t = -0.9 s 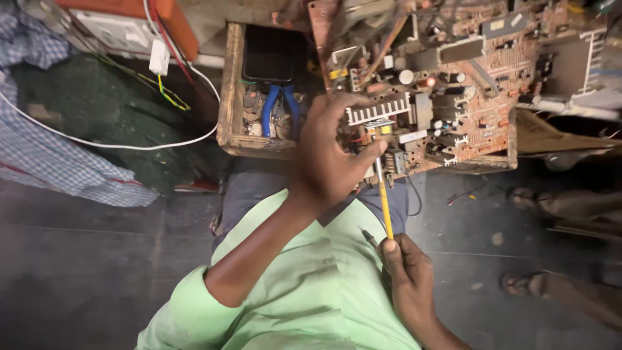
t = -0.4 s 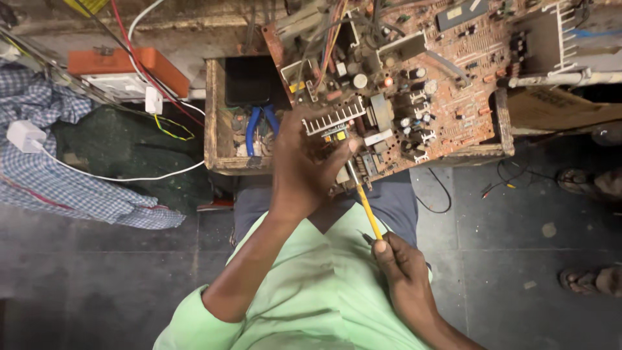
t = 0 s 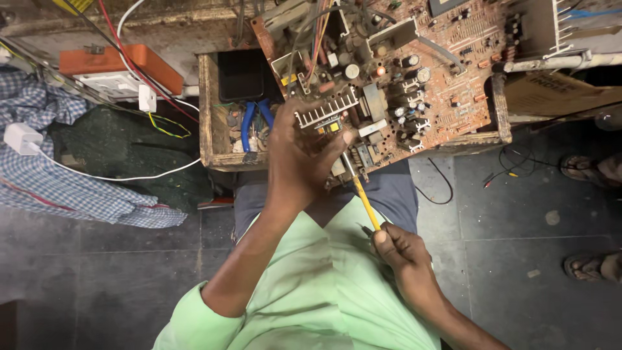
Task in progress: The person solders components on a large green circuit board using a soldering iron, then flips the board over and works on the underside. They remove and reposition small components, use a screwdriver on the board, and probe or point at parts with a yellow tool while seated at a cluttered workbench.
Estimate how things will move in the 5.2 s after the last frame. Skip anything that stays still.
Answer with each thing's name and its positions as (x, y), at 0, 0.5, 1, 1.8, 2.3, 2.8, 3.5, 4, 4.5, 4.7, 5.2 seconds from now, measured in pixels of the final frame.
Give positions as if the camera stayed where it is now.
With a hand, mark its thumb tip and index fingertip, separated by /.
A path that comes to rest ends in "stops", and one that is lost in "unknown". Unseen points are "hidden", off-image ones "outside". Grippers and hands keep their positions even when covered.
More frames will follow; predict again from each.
long yellow-handled screwdriver: (363, 196) (347, 193) (336, 198) (333, 197) (343, 190) (420, 231) (481, 183) (420, 119) (403, 129) (401, 118) (400, 116)
left hand: (349, 134)/(322, 105) (330, 135)/(314, 105) (300, 139)/(294, 106) (291, 135)/(290, 111) (306, 133)/(305, 104) (305, 171)/(278, 134) (341, 171)/(347, 175) (336, 138)/(298, 116) (326, 134)/(291, 113) (318, 127)/(293, 106) (316, 127)/(300, 104)
right hand: (377, 233)/(380, 258) (362, 232)/(367, 255) (355, 235)/(361, 256) (354, 233)/(353, 257) (364, 233)/(362, 255) (465, 289)/(445, 255) (553, 230)/(531, 186) (428, 127)/(438, 93) (394, 118)/(423, 90) (384, 114)/(418, 91) (359, 106)/(398, 88)

